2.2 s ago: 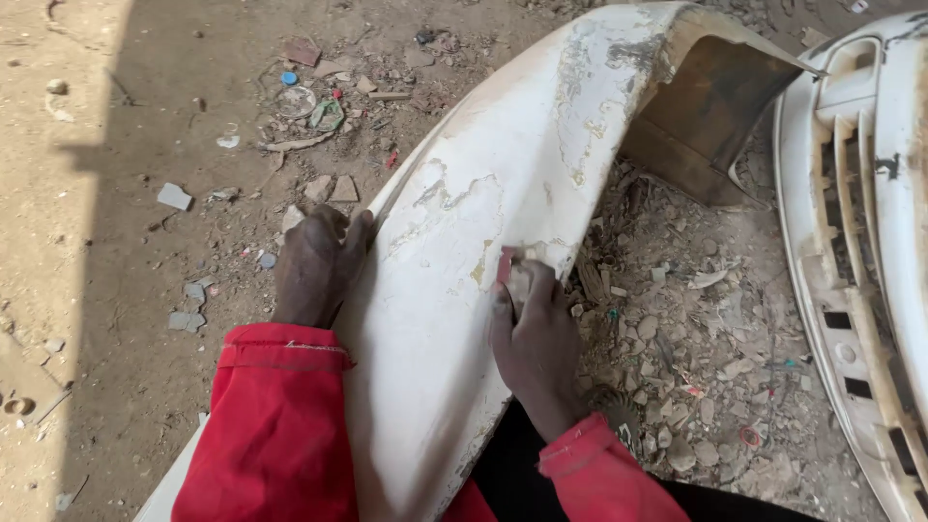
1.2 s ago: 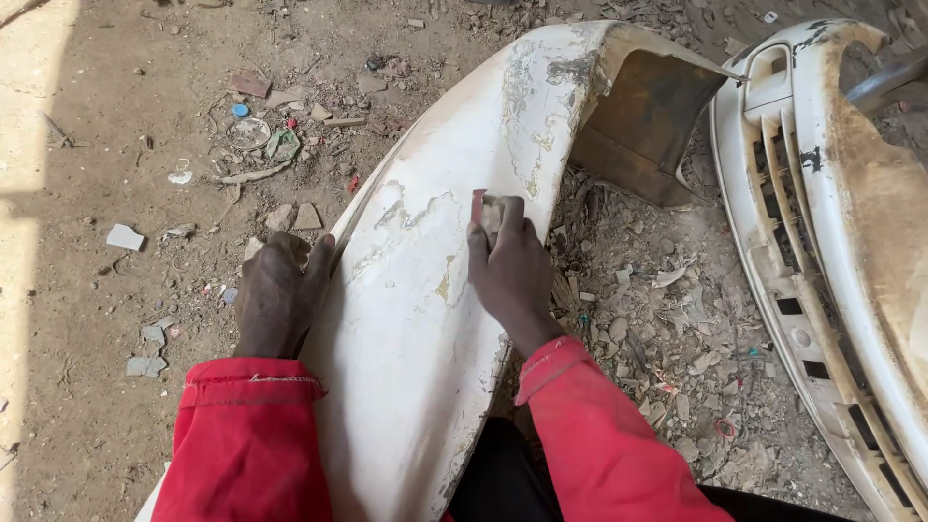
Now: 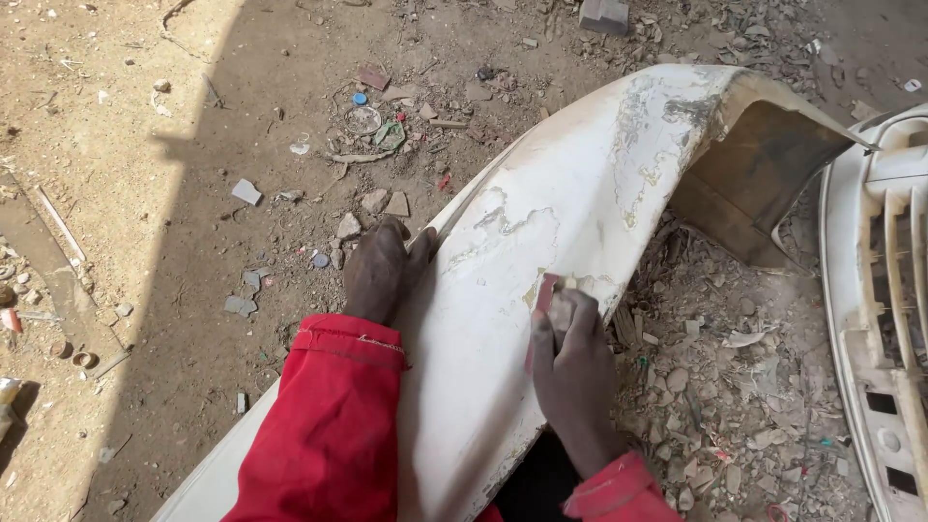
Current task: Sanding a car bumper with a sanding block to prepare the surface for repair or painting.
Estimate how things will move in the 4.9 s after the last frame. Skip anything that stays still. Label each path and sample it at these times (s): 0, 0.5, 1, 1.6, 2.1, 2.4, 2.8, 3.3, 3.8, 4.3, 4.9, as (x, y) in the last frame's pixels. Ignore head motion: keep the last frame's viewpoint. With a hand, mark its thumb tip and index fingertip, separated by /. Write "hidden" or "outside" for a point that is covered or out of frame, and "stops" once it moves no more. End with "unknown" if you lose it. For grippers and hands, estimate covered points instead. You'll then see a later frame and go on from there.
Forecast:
sanding block with red sandpaper: (552, 309) (558, 309) (569, 307) (575, 282) (558, 258) (518, 306) (559, 237) (549, 256) (540, 275) (518, 290) (524, 315)
right hand: (547, 310)/(570, 289) (551, 308)/(576, 291) (564, 309)/(588, 292) (562, 282)/(590, 265) (545, 271)/(572, 255) (513, 316)/(539, 283) (548, 257)/(571, 231) (539, 276)/(563, 248) (531, 288)/(556, 269) (512, 306)/(537, 278) (521, 324)/(548, 298)

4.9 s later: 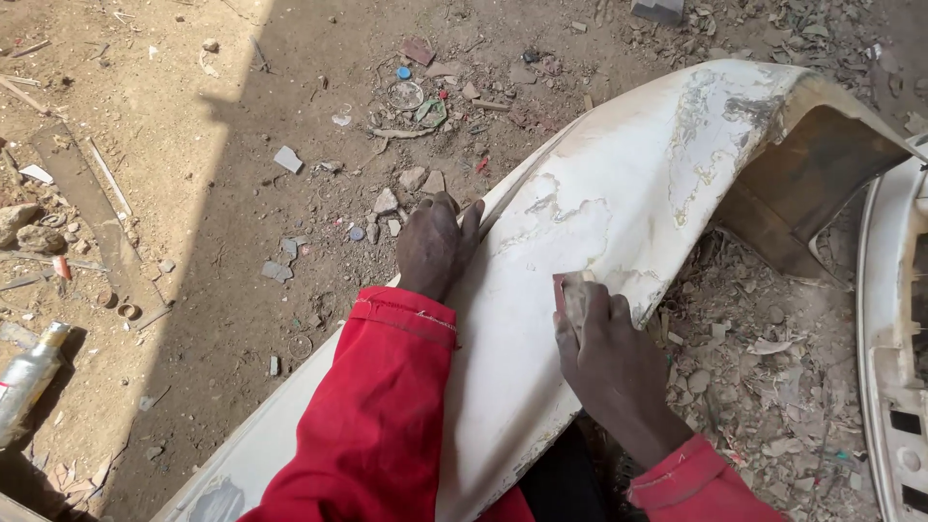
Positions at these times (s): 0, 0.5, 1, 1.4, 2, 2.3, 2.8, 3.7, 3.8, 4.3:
sanding block with red sandpaper: (571, 302) (574, 293) (567, 288) (639, 195) (615, 251) (621, 247) (564, 357) (607, 306) stops
right hand: (569, 310)/(596, 287) (574, 302)/(595, 277) (566, 301)/(590, 276) (623, 192)/(645, 181) (598, 257)/(634, 228) (596, 257)/(642, 230) (554, 358)/(589, 337) (597, 315)/(636, 298) (598, 314)/(635, 299) (591, 309)/(632, 299)

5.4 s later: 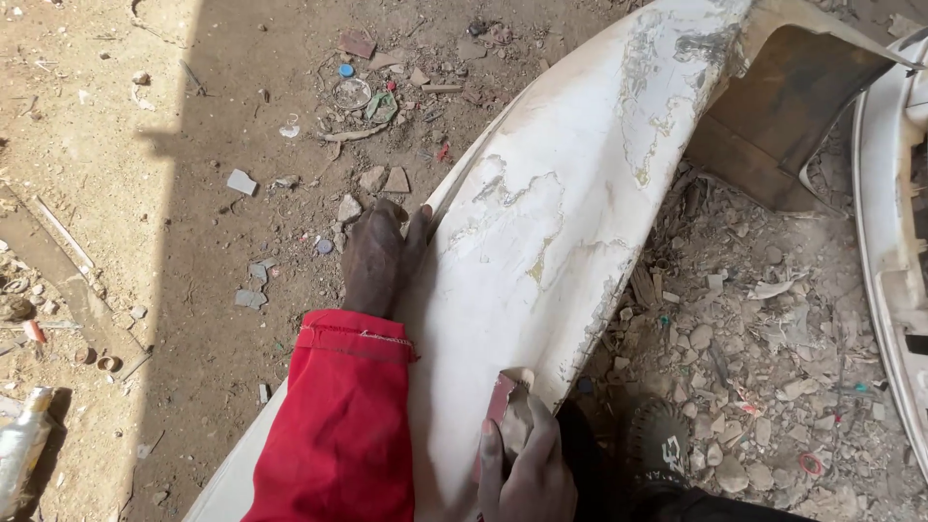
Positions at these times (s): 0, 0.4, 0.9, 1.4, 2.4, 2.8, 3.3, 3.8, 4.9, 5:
sanding block with red sandpaper: (509, 413) (557, 310) (590, 250) (584, 288) (514, 456) (593, 261) (584, 282) (546, 390) (567, 327) (533, 402)
right hand: (492, 413)/(536, 386) (539, 330)/(568, 308) (573, 269)/(604, 251) (562, 300)/(597, 283) (517, 414)/(549, 393) (580, 270)/(612, 255) (570, 289)/(601, 276) (530, 395)/(566, 378) (552, 337)/(588, 317) (519, 402)/(560, 380)

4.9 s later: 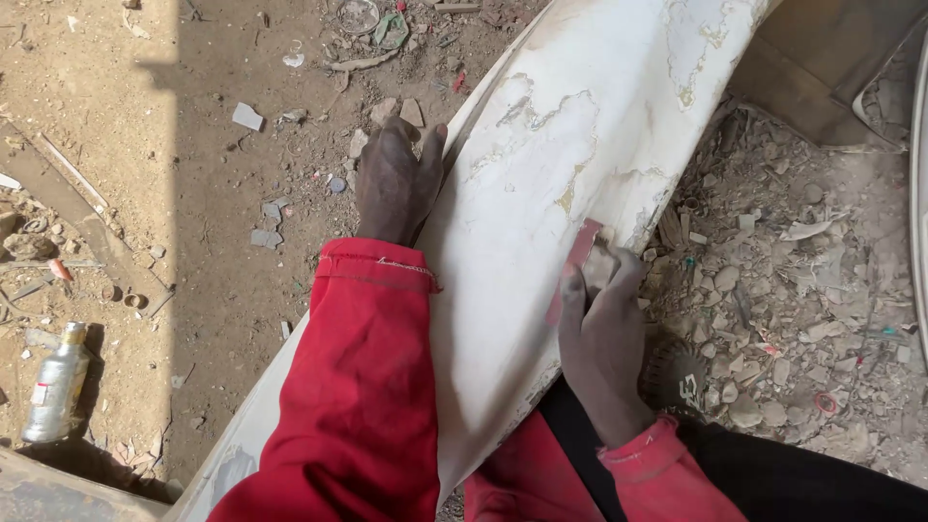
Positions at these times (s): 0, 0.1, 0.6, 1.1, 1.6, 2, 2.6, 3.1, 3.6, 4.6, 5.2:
sanding block with red sandpaper: (589, 262) (550, 338) (622, 218) (621, 301) (590, 287) (588, 291) (592, 287) (591, 294) (535, 348) (488, 386) (476, 420)
left hand: (439, 129)/(416, 142) (437, 128)/(414, 140) (449, 123)/(422, 135) (473, 113)/(450, 117) (518, 280)/(485, 254) (565, 498)/(568, 469) unknown
right hand: (573, 272)/(611, 253) (536, 338)/(578, 317) (620, 218)/(644, 201) (610, 311)/(625, 275) (576, 306)/(601, 271) (578, 310)/(609, 276) (579, 302)/(610, 268) (578, 305)/(611, 273) (529, 355)/(554, 314) (633, 251)/(650, 274) (632, 260)/(637, 276)

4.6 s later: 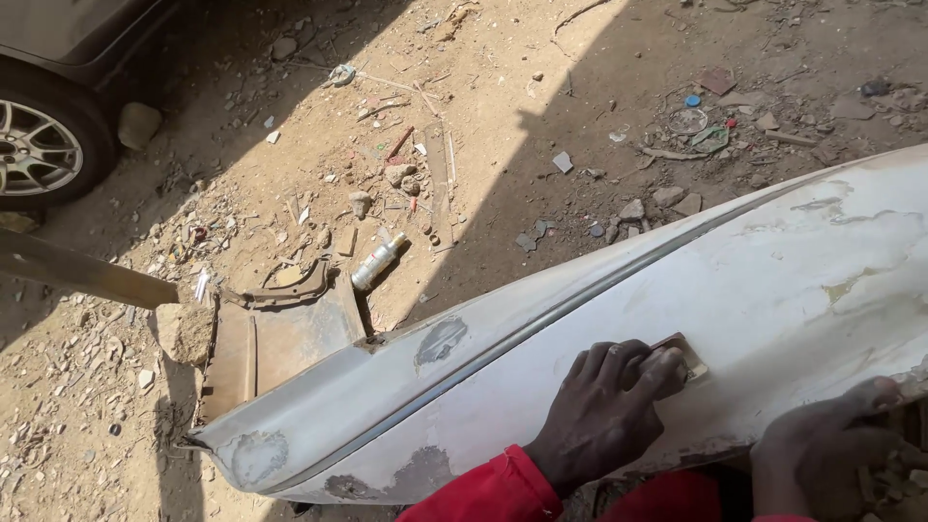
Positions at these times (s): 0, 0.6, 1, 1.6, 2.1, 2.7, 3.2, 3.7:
sanding block with red sandpaper: (673, 364) (646, 386) (538, 413) (505, 410) (498, 399) (593, 325) (707, 257) (558, 355)
left hand: (639, 401)/(674, 356) (631, 400)/(638, 383) (533, 425)/(539, 417) (502, 426)/(510, 408) (495, 407)/(512, 398) (582, 344)/(587, 314) (688, 291)/(695, 238) (555, 368)/(561, 352)
right hand: (889, 390)/(904, 441) (881, 395)/(884, 433) (874, 400)/(888, 427) (867, 402)/(879, 419) (860, 394)/(867, 427) (864, 391)/(864, 414) (863, 387)/(877, 411) (864, 385)/(893, 419)

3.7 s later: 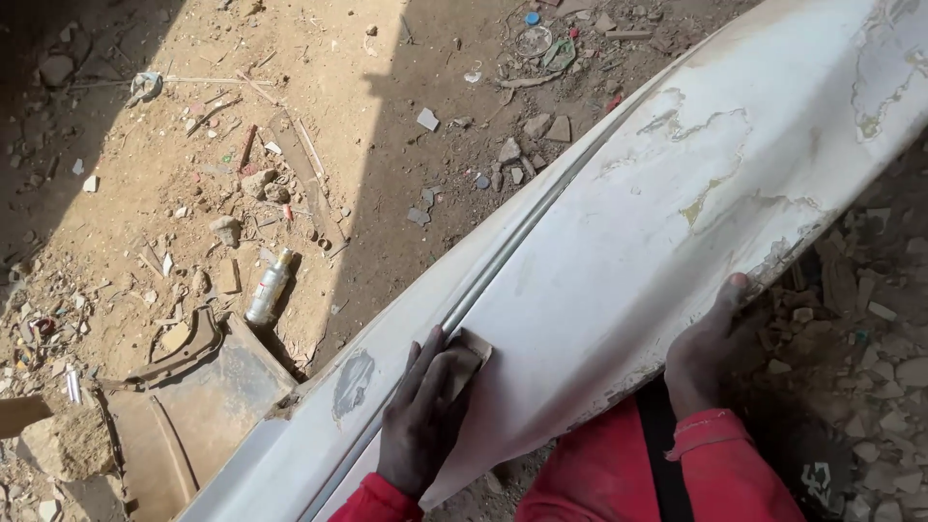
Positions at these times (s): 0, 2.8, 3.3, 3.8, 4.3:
sanding block with red sandpaper: (464, 358) (458, 392) (536, 254) (439, 449) (522, 392)
left hand: (465, 373)/(466, 354) (440, 428)/(453, 395) (537, 268)/(524, 236) (431, 480)/(429, 457) (502, 432)/(517, 402)
right hand: (743, 282)/(774, 298) (725, 272)/(748, 282) (736, 277)/(765, 286) (742, 290)/(754, 293) (737, 282)/(752, 305)

